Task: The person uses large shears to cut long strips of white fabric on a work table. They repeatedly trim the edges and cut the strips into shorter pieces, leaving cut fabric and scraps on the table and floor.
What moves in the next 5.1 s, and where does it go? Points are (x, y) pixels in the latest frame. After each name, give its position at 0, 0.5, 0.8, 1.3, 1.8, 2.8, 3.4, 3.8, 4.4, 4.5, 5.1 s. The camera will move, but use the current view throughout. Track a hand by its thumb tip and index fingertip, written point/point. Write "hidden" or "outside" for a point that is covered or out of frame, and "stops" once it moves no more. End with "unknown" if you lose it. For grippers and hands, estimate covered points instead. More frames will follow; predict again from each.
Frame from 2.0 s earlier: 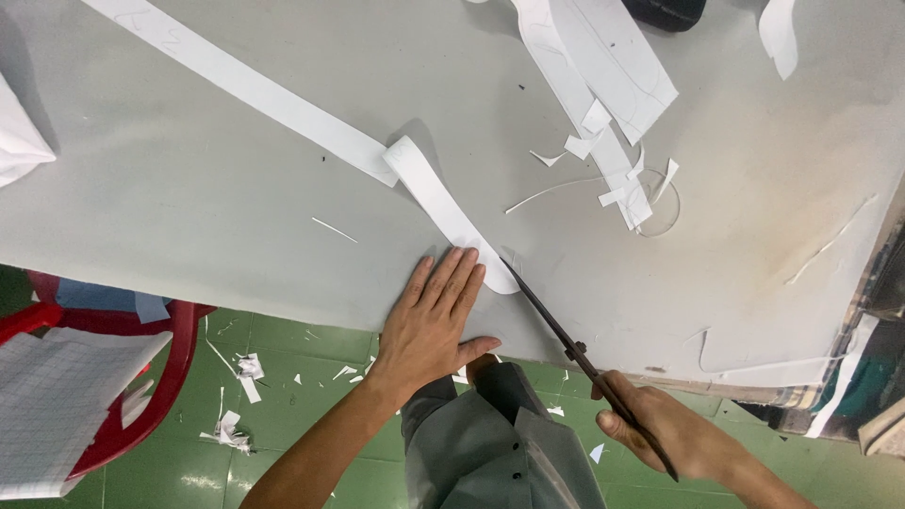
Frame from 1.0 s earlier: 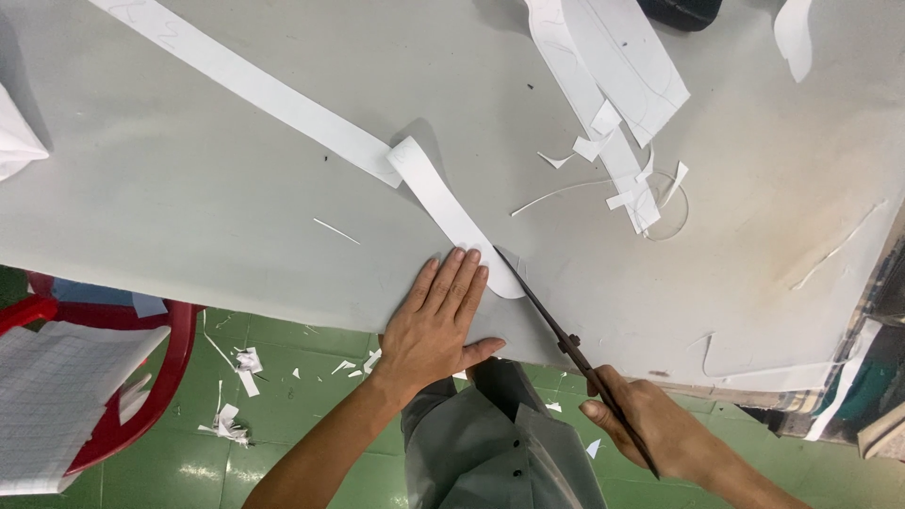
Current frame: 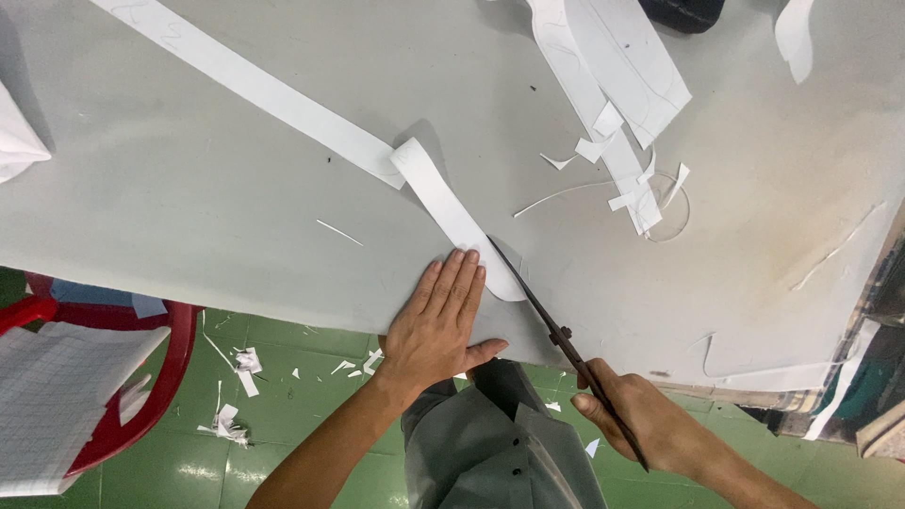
large dark shears: (561, 338) (556, 330) (630, 298) (600, 383) (575, 378) (579, 373) (690, 259) stops
folded white fabric strip with rounded end: (451, 215) (452, 216) (452, 215) (458, 216) (455, 213) (454, 216) (427, 241) (488, 262) (484, 255) stops
left hand: (512, 344)/(484, 263) (511, 345)/(483, 264) (510, 336)/(489, 266) (522, 331)/(503, 279) (515, 341)/(510, 280) (515, 338)/(508, 281) (475, 244)/(479, 233) (571, 346)/(549, 275) (566, 355)/(551, 289) (566, 353)/(552, 288) (562, 347)/(553, 288)
right hand: (576, 398)/(583, 401) (571, 389)/(578, 393) (617, 356)/(614, 364) (621, 451)/(619, 449) (584, 438)/(575, 428) (593, 437)/(592, 427) (646, 311)/(672, 309) (649, 308)/(679, 307) stops

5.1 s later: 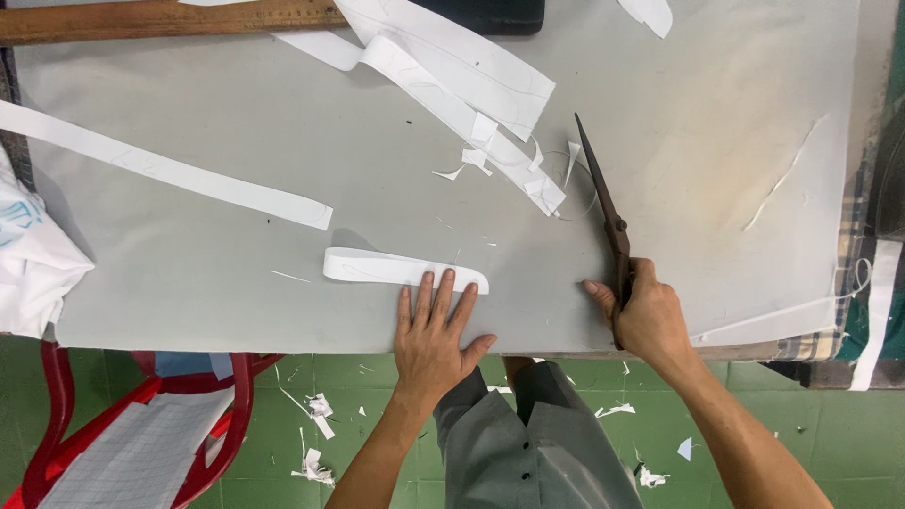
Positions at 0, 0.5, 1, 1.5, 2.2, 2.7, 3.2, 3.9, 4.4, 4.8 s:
large dark shears: (617, 228) (612, 230) (501, 220) (499, 222) (500, 221) (500, 221) (530, 202) (540, 296) (565, 389) (522, 303)
folded white fabric strip with rounded end: (404, 269) (404, 268) (402, 269) (402, 270) (403, 269) (403, 270) (400, 276) (395, 255) (402, 243) (395, 239)
left hand: (498, 337)/(476, 285) (497, 340)/(472, 284) (491, 330)/(468, 276) (489, 329)/(469, 278) (449, 317)/(418, 265) (451, 311)/(429, 268) (459, 280)/(442, 274) (448, 336)/(430, 282) (447, 354)/(431, 294) (436, 357)/(431, 296)
right hand: (585, 285)/(626, 274) (585, 286)/(622, 275) (488, 284)/(525, 262) (485, 287)/(524, 262) (486, 287)/(526, 261) (484, 287)/(525, 262) (508, 266)/(531, 261) (551, 362)/(554, 344) (575, 453)/(581, 427) (501, 365)/(527, 345)

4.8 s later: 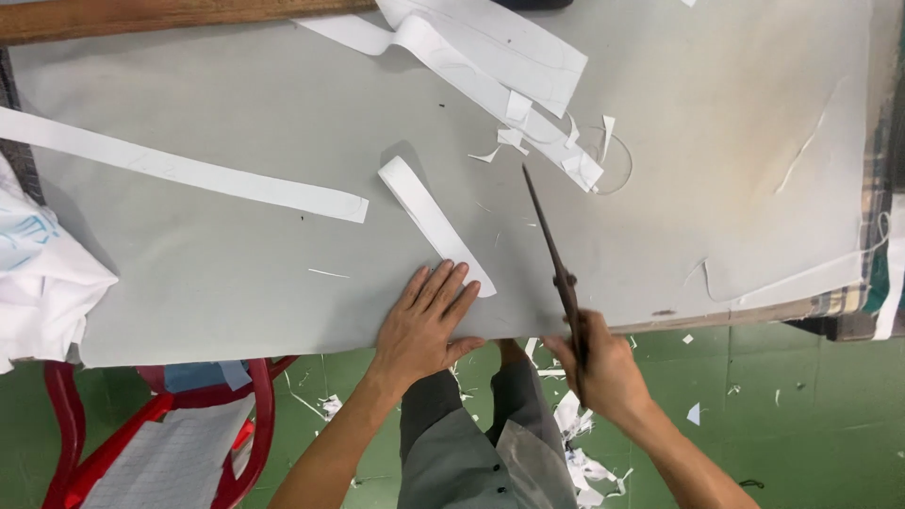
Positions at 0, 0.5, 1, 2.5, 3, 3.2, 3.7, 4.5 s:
large dark shears: (564, 281) (521, 226) (520, 224) (535, 370) (541, 370) stops
right hand: (550, 344)/(572, 323) (493, 290)/(537, 271) (491, 289)/(538, 270) (535, 430)/(534, 419) (543, 430)/(549, 425) (546, 429)/(551, 421) (547, 432)/(550, 435) (549, 433)/(556, 422)

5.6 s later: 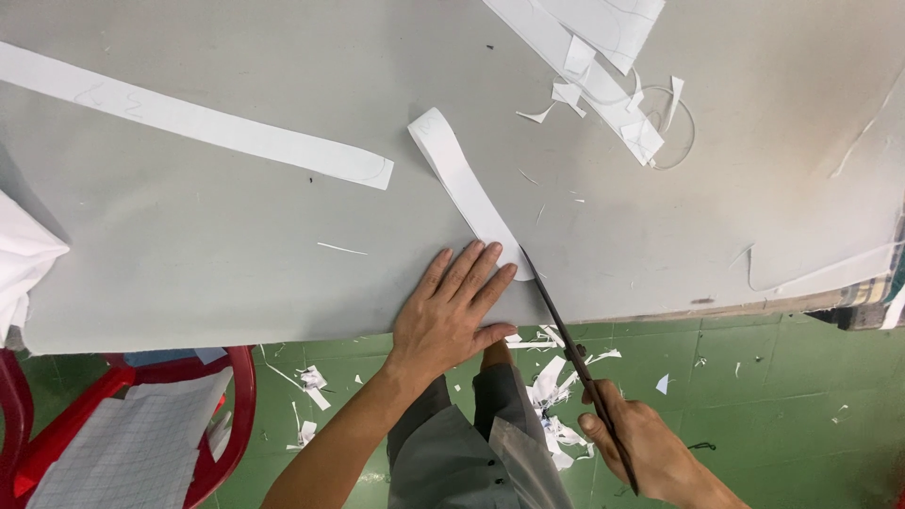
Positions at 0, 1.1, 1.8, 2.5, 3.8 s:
large dark shears: (574, 353) (576, 347) (578, 341) (709, 260) (755, 135)
folded white fabric strip with rounded end: (468, 195) (468, 195) (468, 195) (459, 196) (516, 196)
left hand: (521, 329)/(515, 262) (521, 329)/(506, 258) (520, 328)/(507, 257) (459, 256)/(523, 226) (573, 285)/(569, 220)
right hand: (583, 416)/(585, 412) (587, 409)/(590, 408) (592, 404)/(593, 400) (678, 327)/(689, 316) (715, 194)/(747, 189)

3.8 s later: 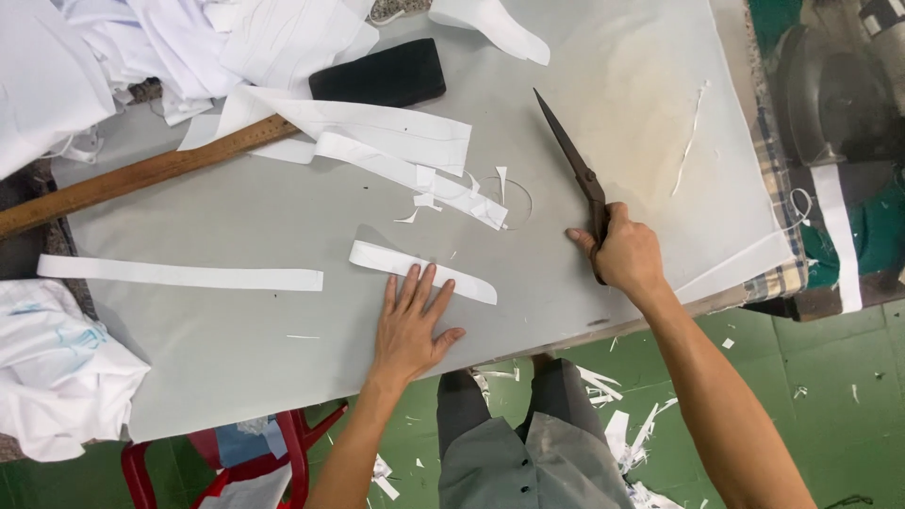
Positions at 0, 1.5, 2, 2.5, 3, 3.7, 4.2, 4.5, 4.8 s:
large dark shears: (588, 181) (606, 164) (493, 238) (524, 194) (598, 209) (665, 293) (644, 307) (673, 322) (653, 319)
folded white fabric strip with rounded end: (423, 271) (478, 51) stops
long white fabric strip: (400, 173) (378, 194) (355, 250) (352, 283) (357, 290) (392, 282) (407, 281) (433, 287) (435, 287)
left hand: (467, 330)/(455, 281) (509, 190)/(491, 215) (222, 188)/(244, 177) (244, 257)/(184, 279) (612, 304)/(580, 273) (593, 313)/(527, 294) (576, 342)/(584, 335) (563, 319)/(581, 317) (560, 319)/(574, 317)
right hand: (571, 233)/(609, 220) (580, 228)/(603, 210) (521, 319)/(529, 286) (530, 252)/(550, 239) (640, 251)/(632, 246) (724, 323)/(714, 322) (699, 335)/(694, 335) (732, 350)/(703, 330) (712, 353)/(682, 340)

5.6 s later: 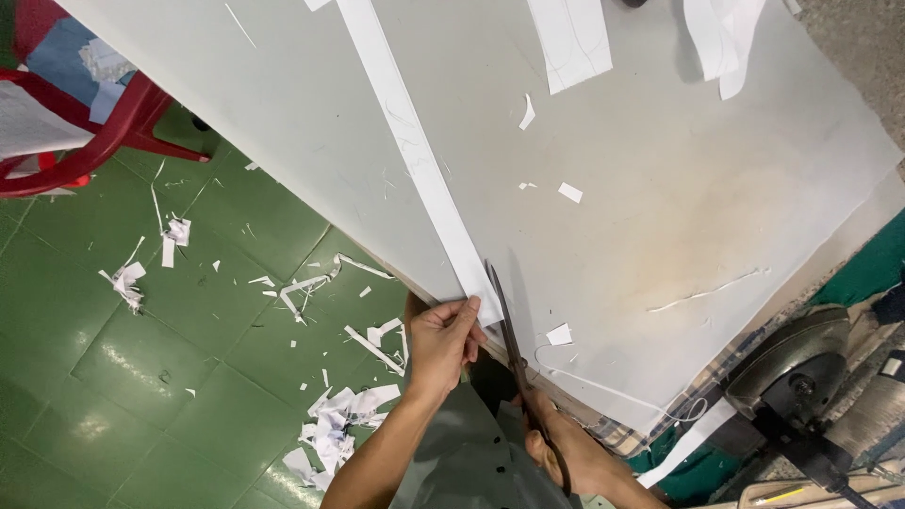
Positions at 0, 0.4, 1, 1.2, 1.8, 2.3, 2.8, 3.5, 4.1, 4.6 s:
large dark shears: (518, 368) (518, 364) (523, 363) (526, 362) (529, 356) (508, 328) (506, 326) (494, 301) (483, 287) (468, 256)
long white fabric strip: (419, 158) (420, 164) (419, 163) (418, 161) (419, 159) (411, 150) (402, 137) (401, 132) (393, 116) (387, 112)
left hand: (475, 298)/(483, 310) (474, 299)/(482, 315) (475, 300)/(483, 313) (475, 300)/(484, 315) (474, 302)/(483, 319) (435, 257)/(420, 240) (440, 223)/(417, 172) (437, 224)/(417, 172) (437, 223)/(418, 172) (393, 136)/(369, 79)
right hand: (522, 427)/(509, 403) (521, 424)/(516, 414) (526, 418)/(523, 407) (529, 418)/(526, 412) (541, 416)/(530, 406) (515, 385)/(513, 375) (509, 385)/(511, 378) (494, 356)/(500, 358) (479, 342)/(484, 355) (466, 307)/(471, 321)

